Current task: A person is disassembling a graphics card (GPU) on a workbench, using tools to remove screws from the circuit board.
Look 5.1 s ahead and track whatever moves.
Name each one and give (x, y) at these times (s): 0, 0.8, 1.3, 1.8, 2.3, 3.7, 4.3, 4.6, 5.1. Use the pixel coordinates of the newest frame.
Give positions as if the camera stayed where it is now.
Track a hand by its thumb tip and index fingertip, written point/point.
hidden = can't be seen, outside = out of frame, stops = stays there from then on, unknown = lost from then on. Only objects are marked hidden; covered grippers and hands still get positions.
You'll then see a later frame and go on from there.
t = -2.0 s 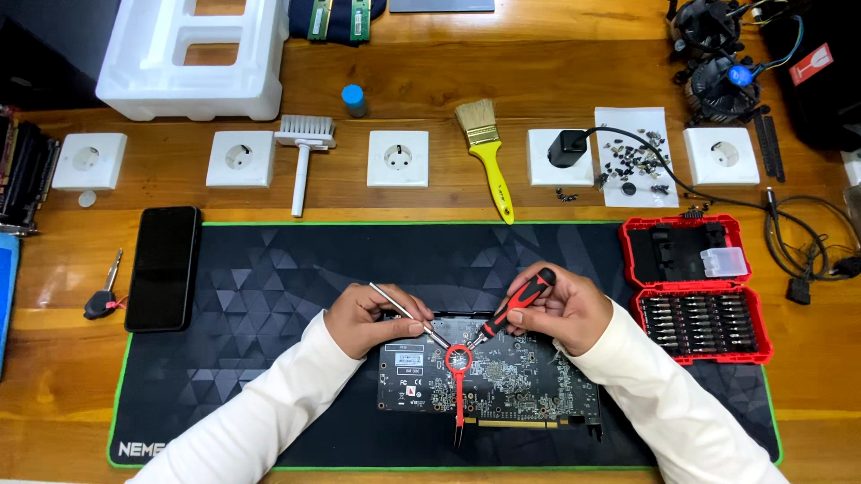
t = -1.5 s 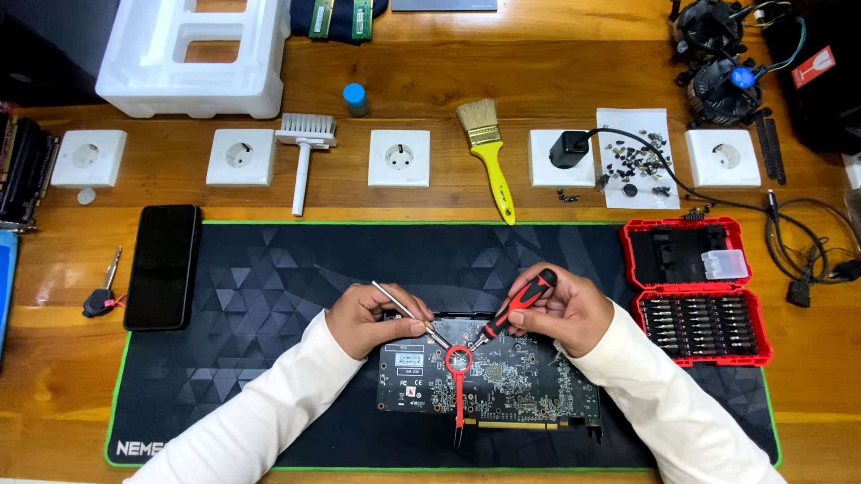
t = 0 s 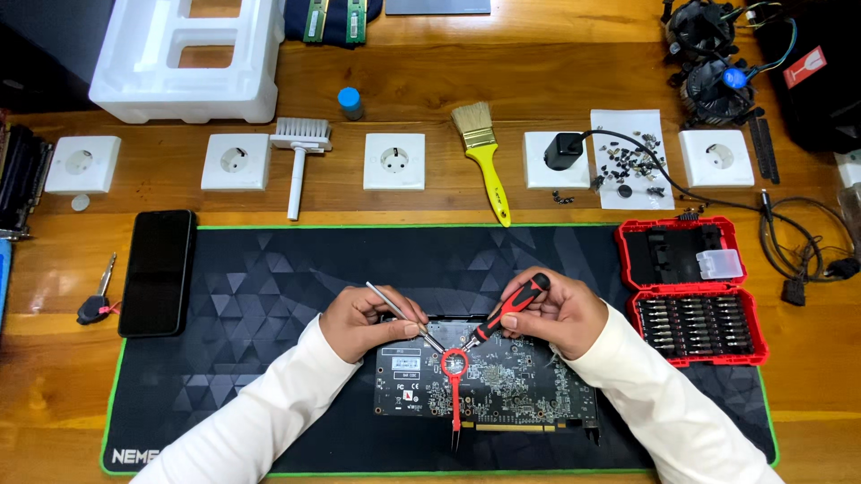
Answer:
red and black screwdriver: (509, 308) (509, 308) (510, 307) (510, 303) (510, 306) (513, 301) (493, 286) (487, 291) (487, 295)
thin silver metal tool: (405, 317) (405, 316) (405, 318) (383, 332) (402, 322) (400, 317) (387, 420) (397, 412) (412, 409)
left hand: (419, 332)/(416, 319) (419, 332)/(415, 320) (419, 332)/(416, 321) (402, 345)/(398, 337) (419, 334)/(416, 326) (418, 330)/(413, 320) (403, 419)/(403, 410) (411, 415)/(410, 403) (421, 426)/(426, 406)
right hand: (504, 323)/(504, 295) (503, 322)/(504, 296) (505, 320)/(506, 295) (506, 315)/(508, 290) (505, 317)/(506, 292) (509, 310)/(511, 287) (490, 292)/(495, 277) (485, 296)/(483, 285) (482, 301)/(482, 292)

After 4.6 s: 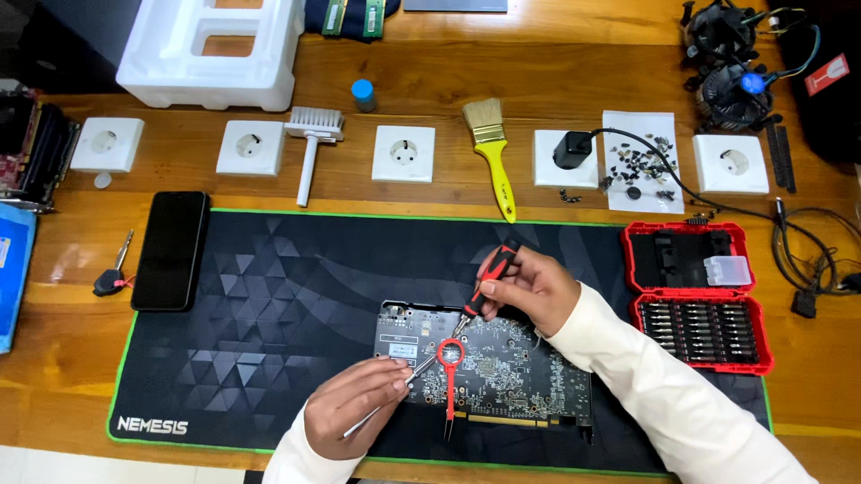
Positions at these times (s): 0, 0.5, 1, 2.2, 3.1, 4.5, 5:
red and black screwdriver: (487, 284) (486, 287) (484, 287) (489, 283) (509, 278) outside (587, 448)
thin silver metal tool: (390, 397) (405, 394) (405, 395) (408, 392) (356, 364) (436, 289) (425, 280)
graphics card: (482, 364) (482, 364) (482, 364) (482, 364) (482, 364) (480, 394) (482, 375)
red magnifier tweezers: (449, 383) (449, 383) (449, 383) (449, 383) (449, 383) (434, 396) (435, 387)
left hand: (405, 401)/(404, 388) (413, 411)/(419, 392) (415, 410)/(421, 392) (417, 409)/(424, 390) (373, 365)/(377, 361) (445, 294)/(444, 304) (435, 284)/(433, 295)
right hand: (484, 288)/(483, 278) (481, 293)/(482, 284) (480, 292)/(479, 283) (484, 288)/(483, 281) (503, 289)/(509, 270) outside/(600, 444) (555, 458)/(594, 398)

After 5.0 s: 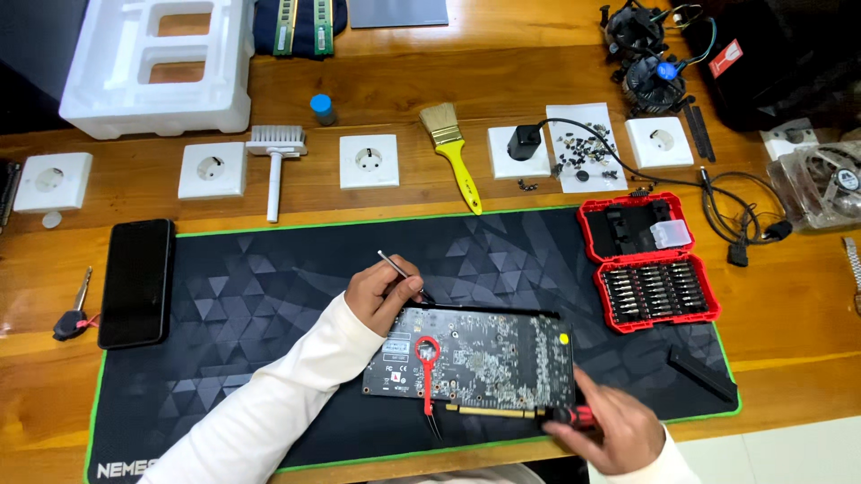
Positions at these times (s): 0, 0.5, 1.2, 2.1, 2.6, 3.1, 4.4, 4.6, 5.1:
red and black screwdriver: (576, 415) (547, 458) (446, 437) (443, 443) (449, 434) (450, 434) (521, 320) (514, 322) (506, 323)
thin silver metal tool: (406, 277) (395, 270) (396, 272) (397, 272) (396, 271) (396, 272) (369, 324) (373, 325) (377, 328)
left hand: (416, 279)/(416, 291) (405, 271)/(406, 282) (406, 272)/(407, 281) (406, 272)/(407, 281) (406, 271)/(409, 280) (406, 272)/(407, 281) (382, 332)/(381, 327) (386, 334)/(384, 329) (392, 340)/(387, 331)
right hand: (548, 431)/(575, 368) (504, 433)/(503, 431) (432, 425)/(434, 417) (431, 439)/(441, 431) (432, 433)/(443, 419) (439, 440)/(445, 423) (525, 331)/(529, 310) (528, 326)/(523, 312) (513, 330)/(509, 312)

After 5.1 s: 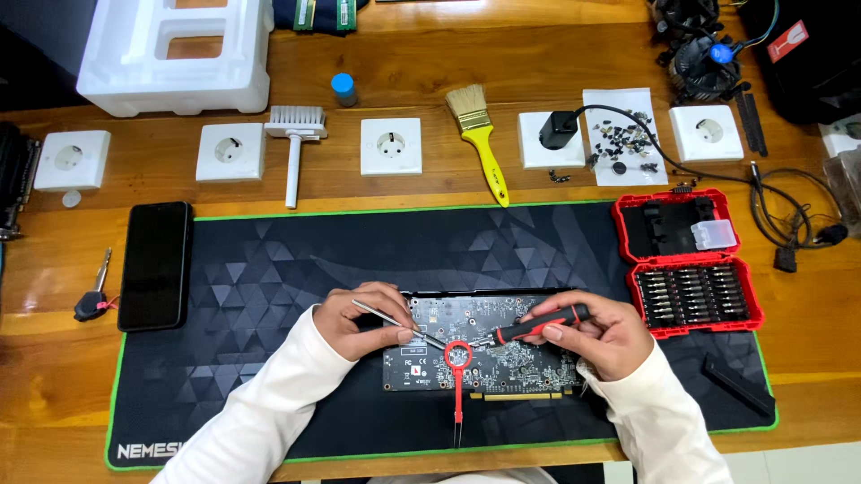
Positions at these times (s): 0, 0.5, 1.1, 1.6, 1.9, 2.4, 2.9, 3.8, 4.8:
red and black screwdriver: (534, 325) (526, 321) (524, 319) (524, 318) (523, 319) (526, 317) (524, 316) (525, 315) (525, 306)
thin silver metal tool: (398, 324) (399, 324) (400, 324) (400, 323) (401, 323) (401, 323) (401, 317) (402, 318) (383, 290)
left hand: (414, 337)/(408, 327) (415, 336)/(409, 328) (414, 336)/(412, 326) (414, 335)/(412, 325) (414, 336)/(412, 326) (415, 334)/(411, 326) (413, 330)/(409, 321) (415, 330)/(411, 322) (382, 285)/(396, 301)
right hand: (542, 333)/(537, 313) (540, 326)/(535, 307) (535, 319)/(527, 302) (536, 319)/(527, 302) (536, 320)/(527, 305) (539, 316)/(532, 301) (538, 315)/(531, 300) (539, 315)/(532, 300) (547, 332)/(559, 314)

